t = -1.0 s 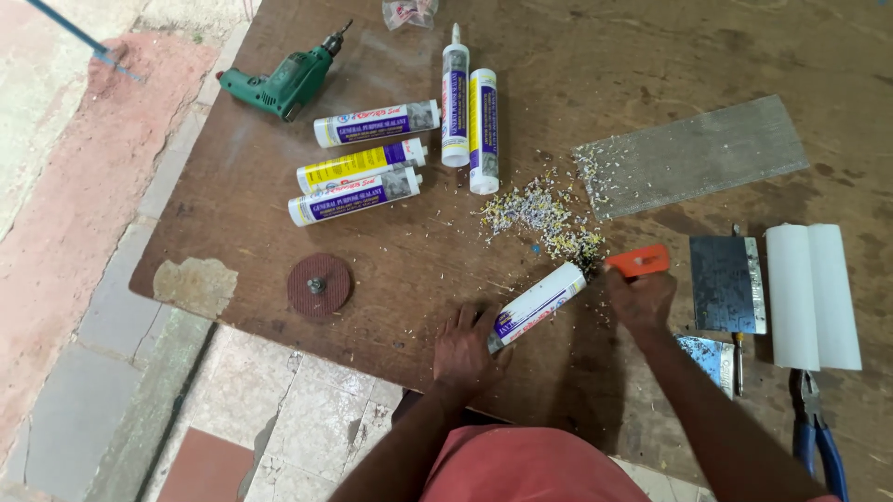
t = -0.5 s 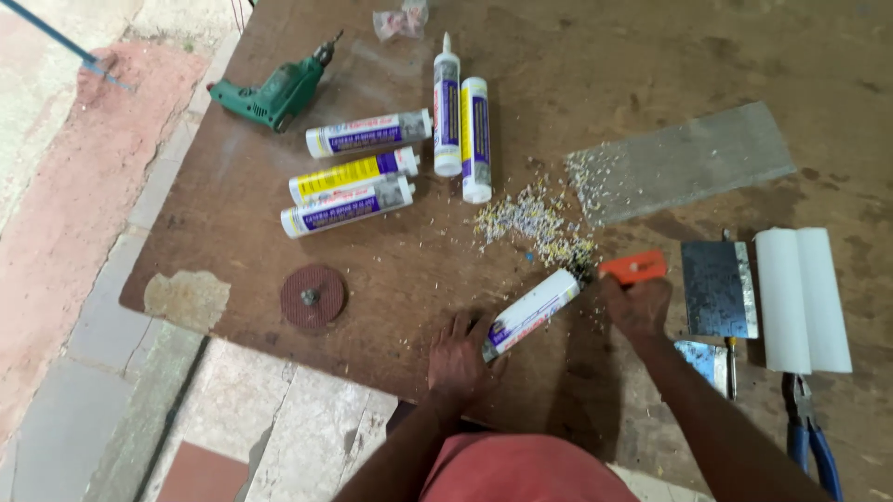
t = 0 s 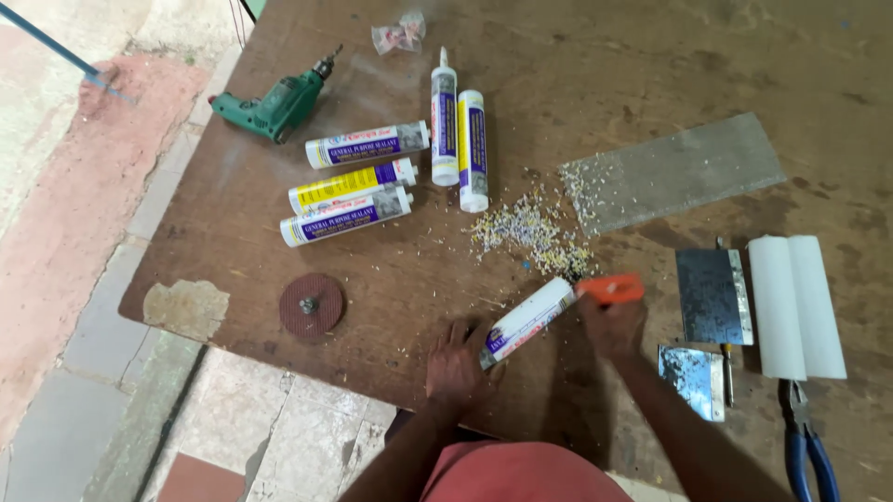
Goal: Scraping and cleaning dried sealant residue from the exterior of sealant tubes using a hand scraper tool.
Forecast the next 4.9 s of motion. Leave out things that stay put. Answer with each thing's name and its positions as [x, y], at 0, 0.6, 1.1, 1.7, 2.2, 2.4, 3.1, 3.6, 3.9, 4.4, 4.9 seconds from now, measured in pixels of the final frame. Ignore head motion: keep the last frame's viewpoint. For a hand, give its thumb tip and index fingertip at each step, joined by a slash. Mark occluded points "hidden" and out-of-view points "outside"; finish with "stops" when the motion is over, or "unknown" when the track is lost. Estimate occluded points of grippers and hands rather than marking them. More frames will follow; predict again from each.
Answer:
orange hand scraper: [608, 290] [534, 333] [535, 333] [567, 307] [588, 290] [602, 289] [557, 312] [555, 312] [561, 303] [560, 309] [601, 267]
right hand: [584, 289]/[585, 290] [527, 333]/[526, 325] [523, 332]/[525, 323] [550, 315]/[551, 312] [560, 305]/[564, 302] [575, 297]/[577, 295] [538, 319]/[538, 313] [540, 320]/[538, 311] [549, 311]/[548, 301] [561, 310]/[561, 300] [575, 292]/[573, 288]

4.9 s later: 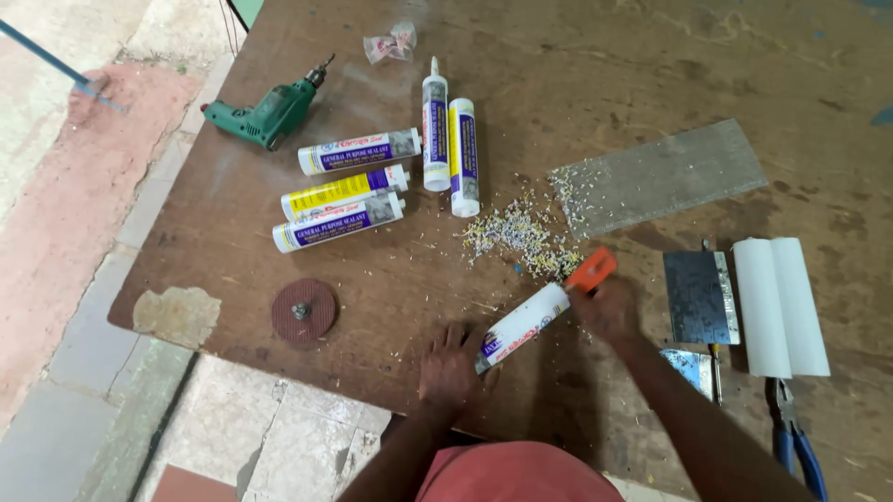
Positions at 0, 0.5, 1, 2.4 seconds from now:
orange hand scraper: [590, 271] [618, 271] [621, 300] [578, 323]
white sealant tube with partly scraped label: [523, 325] [518, 327] [519, 354] [518, 346]
left hand: [493, 370]/[481, 325] [491, 373]/[480, 325] [479, 391]/[477, 345] [487, 377]/[472, 340]
right hand: [566, 295]/[564, 292] [596, 285]/[593, 287] [608, 305]/[605, 304] [559, 337]/[562, 336]

